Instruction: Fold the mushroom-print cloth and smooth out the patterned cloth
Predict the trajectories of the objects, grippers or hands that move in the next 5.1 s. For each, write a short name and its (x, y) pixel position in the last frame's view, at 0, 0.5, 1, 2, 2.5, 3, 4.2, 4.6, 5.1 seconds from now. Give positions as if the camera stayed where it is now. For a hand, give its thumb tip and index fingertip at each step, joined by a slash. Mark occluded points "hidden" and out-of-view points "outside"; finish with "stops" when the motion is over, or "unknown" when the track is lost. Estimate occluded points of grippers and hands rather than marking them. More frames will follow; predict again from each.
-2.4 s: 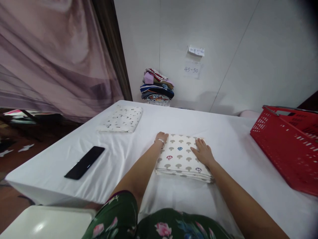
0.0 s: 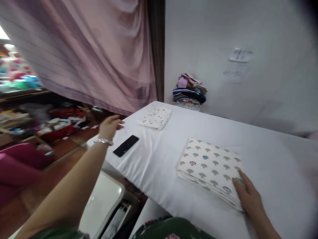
folded mushroom-print cloth: (210, 167) (211, 164) (212, 164) (209, 158) stops
left hand: (125, 120)/(125, 119) (196, 150)/(191, 140) (193, 144)/(191, 142) (187, 156)/(182, 145) (198, 169)/(200, 168) (203, 169)/(204, 169) (203, 174)/(205, 172) (203, 173)/(203, 175) (194, 168)/(197, 169)
right hand: (234, 178)/(239, 172) (242, 178)/(248, 173) (238, 167)/(243, 161) (235, 181)/(244, 173) (226, 185)/(222, 180) (223, 180)/(219, 178) (220, 185)/(217, 179) (221, 185)/(217, 180) (233, 193)/(228, 184)

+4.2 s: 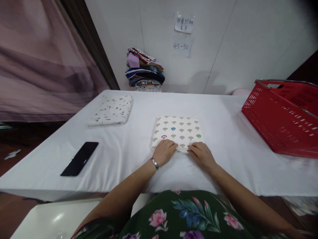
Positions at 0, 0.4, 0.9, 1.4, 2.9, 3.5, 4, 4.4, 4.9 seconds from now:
left hand: (176, 149)/(177, 147) (176, 148)/(177, 149) (167, 148)/(170, 147) (169, 149)/(171, 147) (171, 142)/(169, 134) (172, 137)/(168, 128) (160, 127)/(155, 127) (159, 134)/(156, 134) (159, 144)/(151, 137)
right hand: (190, 151)/(187, 147) (190, 150)/(187, 148) (199, 152)/(195, 147) (199, 152)/(195, 149) (181, 161)/(176, 148) (187, 133)/(188, 127) (197, 133)/(202, 127) unknown

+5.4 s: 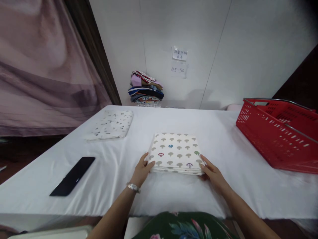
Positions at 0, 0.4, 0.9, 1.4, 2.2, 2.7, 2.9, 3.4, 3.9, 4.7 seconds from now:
folded mushroom-print cloth: (176, 151) (176, 152) (177, 152) (179, 150) (176, 161) stops
left hand: (155, 161)/(149, 154) (149, 173)/(149, 154) (147, 170)/(156, 158) (152, 156)/(155, 147) (157, 138)/(156, 143) (156, 140)/(153, 140) (156, 139)/(154, 137) (164, 142)/(164, 142) (164, 143)/(164, 143) (163, 139)/(163, 140)
right hand: (202, 164)/(201, 156) (206, 169)/(199, 159) (202, 174)/(199, 159) (205, 157)/(204, 150) (189, 138)/(189, 138) (189, 138)/(191, 141) (189, 138)/(189, 136) (183, 141)/(181, 141) (183, 141)/(182, 142) (181, 138)/(182, 139)

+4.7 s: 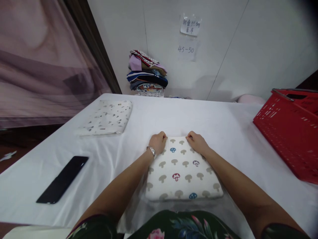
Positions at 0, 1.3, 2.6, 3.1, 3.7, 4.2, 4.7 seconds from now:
folded mushroom-print cloth: (181, 166) (181, 165) (181, 165) (181, 164) (185, 167) (198, 168) (201, 168)
left hand: (166, 138)/(166, 139) (181, 153)/(178, 140) (161, 145)/(154, 136) (154, 164)/(149, 156) (162, 163)/(162, 162) (166, 158)/(166, 161) (169, 154)/(169, 154)
right hand: (187, 137)/(188, 138) (185, 147)/(186, 135) (193, 144)/(195, 133) (213, 165)/(213, 157) (210, 163)/(204, 157) (218, 152)/(214, 144) (200, 169)/(194, 162)

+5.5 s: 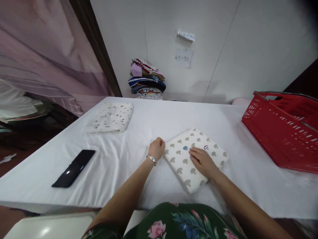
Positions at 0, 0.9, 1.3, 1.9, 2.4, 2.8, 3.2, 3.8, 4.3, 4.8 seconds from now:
left hand: (163, 143)/(164, 144) (166, 141)/(166, 144) (171, 142)/(170, 143) (170, 140)/(170, 143) (177, 140)/(175, 140) (175, 138)/(174, 141) (174, 138)/(173, 140) (176, 140)/(177, 138) stops
right hand: (192, 158)/(187, 153) (184, 141)/(184, 132) (185, 135)/(182, 130) (181, 133)/(182, 136) (184, 137)/(182, 136) (184, 135)/(183, 135) (182, 135)/(180, 135) (180, 137)/(178, 134) (183, 133)/(183, 130) (184, 135)/(184, 128)

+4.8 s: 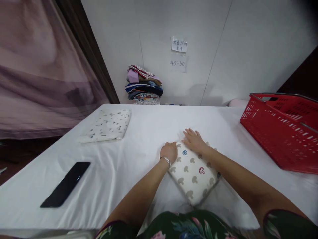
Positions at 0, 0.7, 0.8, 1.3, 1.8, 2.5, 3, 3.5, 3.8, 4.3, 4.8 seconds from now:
folded mushroom-print cloth: (193, 165) (193, 164) (193, 164) (193, 164) (193, 163) (193, 163) (194, 164) (190, 160) (183, 161) stops
left hand: (175, 147)/(176, 146) (175, 146)/(176, 147) (175, 146)/(176, 147) (175, 146)/(176, 146) (171, 144)/(170, 140) (165, 157)/(158, 150) (168, 160)/(170, 161) (165, 144)/(164, 144) (161, 144)/(162, 147) (162, 151)/(159, 150) (162, 151)/(159, 151)

